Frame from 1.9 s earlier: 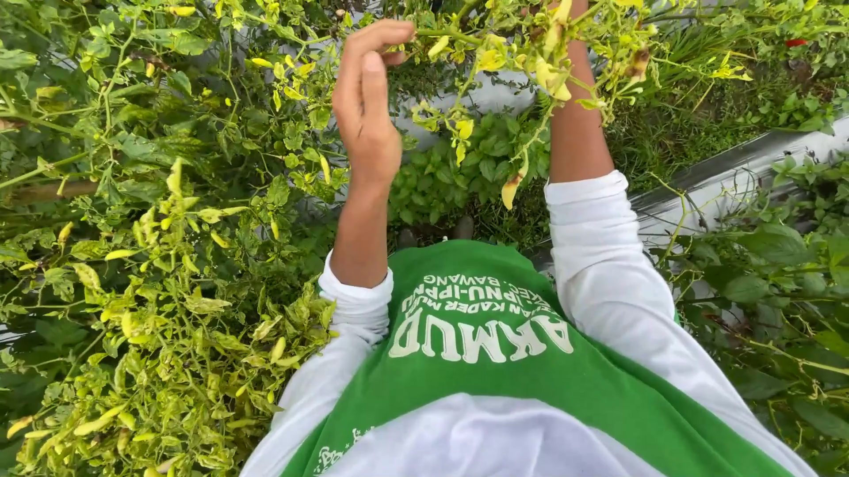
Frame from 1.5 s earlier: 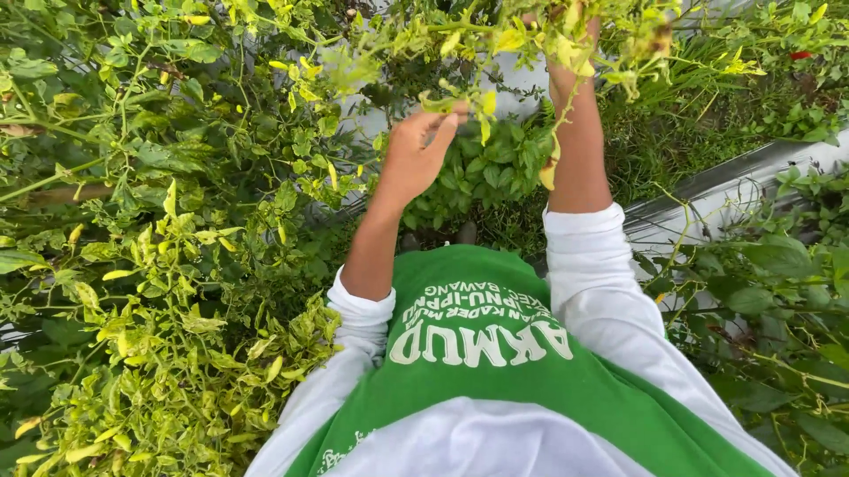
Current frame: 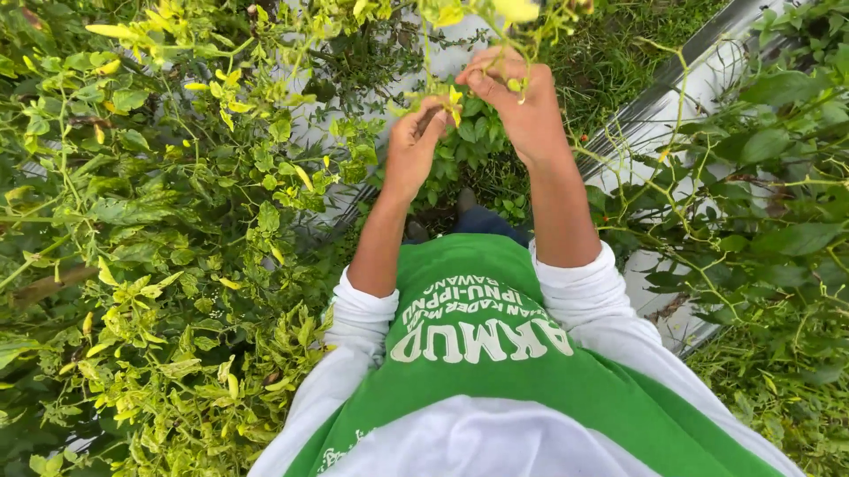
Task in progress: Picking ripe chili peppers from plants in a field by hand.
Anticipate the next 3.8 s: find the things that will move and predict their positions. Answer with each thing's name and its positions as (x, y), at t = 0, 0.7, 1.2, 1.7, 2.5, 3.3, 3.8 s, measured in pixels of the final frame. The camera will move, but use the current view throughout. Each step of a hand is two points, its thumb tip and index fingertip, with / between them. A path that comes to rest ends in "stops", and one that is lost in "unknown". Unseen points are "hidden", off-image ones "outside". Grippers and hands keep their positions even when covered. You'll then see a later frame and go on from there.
long green chili plant branch: (427, 19) (453, 59) (451, 59) (443, 66) (440, 73) (444, 80) (440, 66)
left hand: (445, 116)/(451, 121) (511, 127)/(517, 119) (500, 123)/(506, 112) (484, 133)/(495, 123) (471, 135)/(484, 128) (481, 149)/(493, 138) (483, 153)/(493, 124)
right hand: (471, 76)/(460, 84) (497, 143)/(491, 133) (505, 148)/(511, 144) (487, 145)/(499, 134) (518, 116)/(521, 108) (521, 121)/(521, 108) (507, 133)/(515, 121)

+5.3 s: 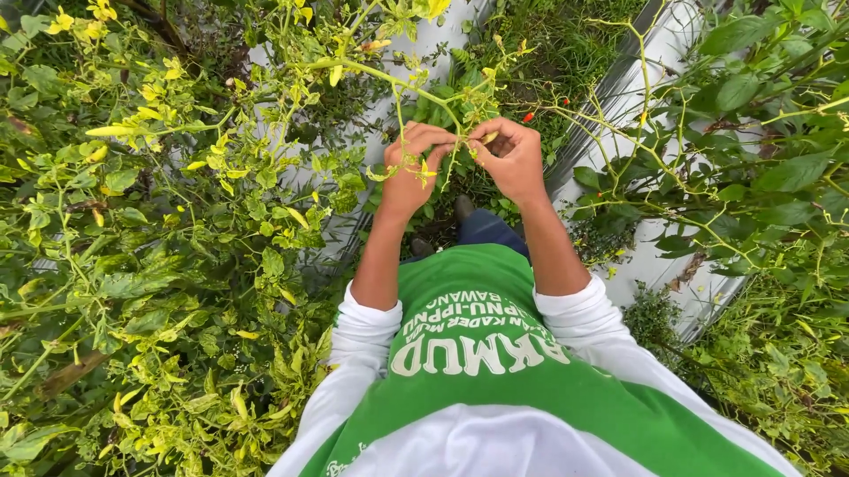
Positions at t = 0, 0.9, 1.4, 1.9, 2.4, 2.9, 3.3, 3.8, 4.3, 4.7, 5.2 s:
long green chili plant branch: (393, 81) (394, 89) (414, 95) (421, 96) (415, 69) (386, 84) (398, 84) (401, 90) (398, 93) (409, 103) (413, 108)
left hand: (448, 142)/(457, 141) (441, 155)/(449, 154) (437, 169)/(451, 167) (441, 171)/(456, 171) (444, 144)/(451, 122) (439, 144)/(447, 134) (444, 147)/(449, 139) (441, 154)/(446, 144) (443, 155)/(444, 147) (439, 158)/(442, 152) (439, 162)/(442, 158)
right hand: (470, 145)/(471, 138) (481, 118)/(482, 113) (498, 113)/(498, 108) (508, 110)/(507, 106) (483, 124)/(484, 119) (456, 152)/(456, 149) (455, 152)/(459, 150) (464, 146)/(461, 139) (470, 135)/(466, 128) (493, 122)/(485, 112) (496, 119)/(510, 109)

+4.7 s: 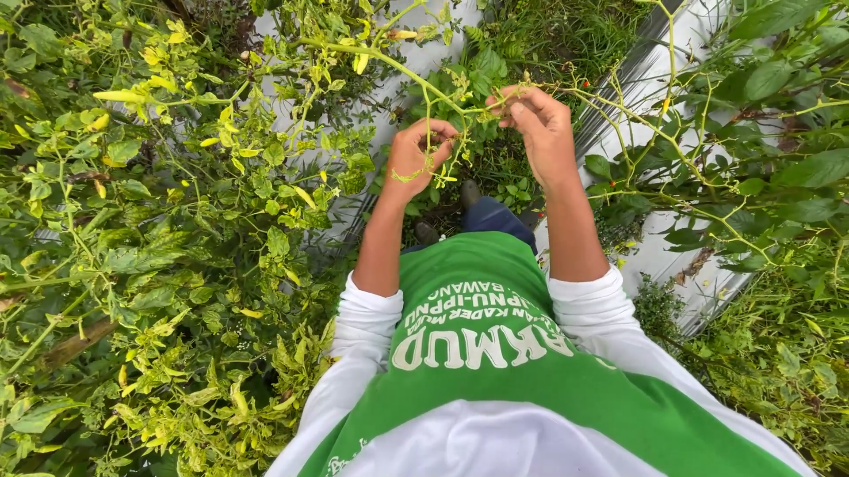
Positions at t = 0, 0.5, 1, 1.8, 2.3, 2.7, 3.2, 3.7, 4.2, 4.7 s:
long green chili plant branch: (422, 82) (425, 88) (426, 89) (423, 101) (388, 118) (387, 120) (396, 114) (394, 113) (388, 121) (357, 130)
left hand: (450, 141)/(454, 135) (450, 146)/(454, 142) (450, 148)/(453, 144) (456, 168)/(458, 162) (410, 142)/(425, 129) (429, 145)/(427, 137) (448, 141)/(445, 136) (454, 144)/(453, 140) (444, 155)/(446, 146) (419, 179)/(420, 170)
right hand: (509, 105)/(501, 94) (512, 102)/(527, 92) (523, 104)/(525, 87) (502, 102)/(493, 92) (440, 175)/(431, 170) (466, 159)/(463, 152) (494, 100)/(502, 98) (506, 99)/(508, 96) (488, 122)/(478, 118) (390, 126)/(379, 105)

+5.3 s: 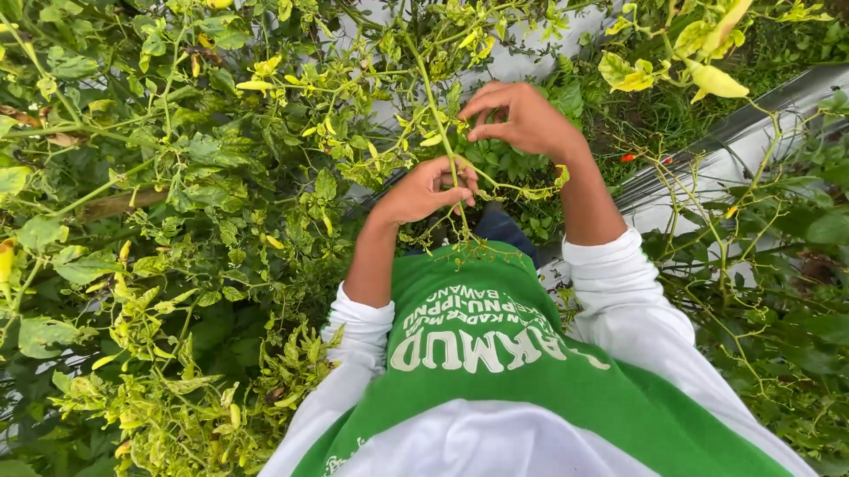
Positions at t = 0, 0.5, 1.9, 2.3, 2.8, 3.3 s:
right hand: (468, 135)/(459, 121) (476, 125)/(463, 122) (531, 33)/(530, 21) (509, 16)/(513, 4) (528, 40)/(527, 11) (536, 32)/(545, 13)

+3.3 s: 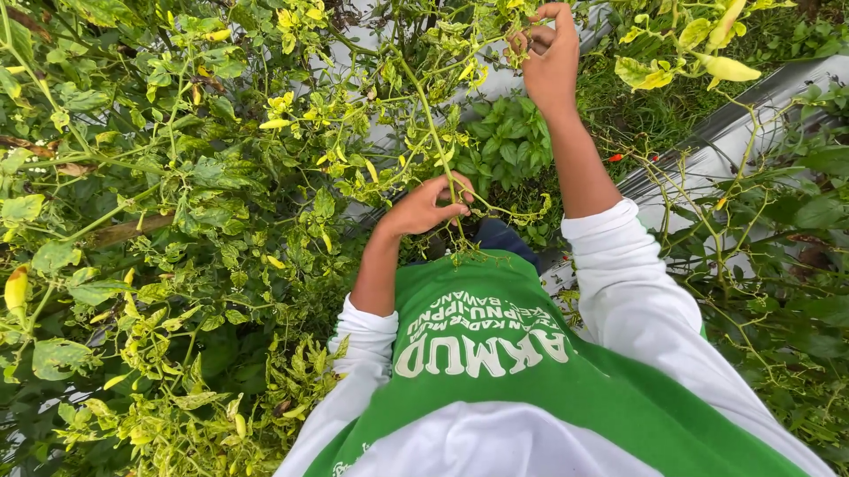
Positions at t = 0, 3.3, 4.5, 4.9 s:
long green chili plant branch: (430, 119) (432, 124) (452, 111) (470, 99)
left hand: (466, 208)/(472, 192) (467, 208)/(475, 194) (495, 190)/(499, 186) (483, 187)/(488, 181)

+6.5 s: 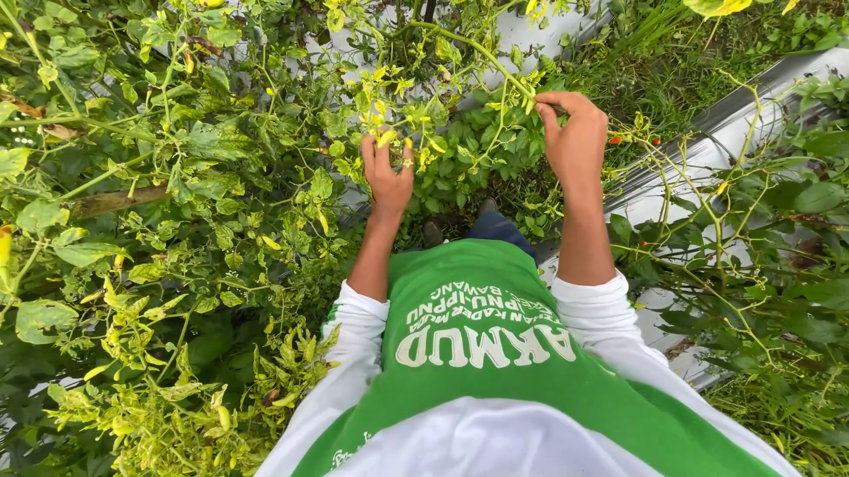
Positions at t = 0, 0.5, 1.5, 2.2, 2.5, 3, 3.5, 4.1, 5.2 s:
left hand: (407, 144)/(391, 126) (402, 141)/(399, 132) (396, 149)/(399, 133) (391, 149)/(390, 149) (396, 148)/(391, 157) (396, 146)/(397, 145) (395, 148)/(400, 136) (430, 132)/(419, 120) (407, 146)/(418, 144)

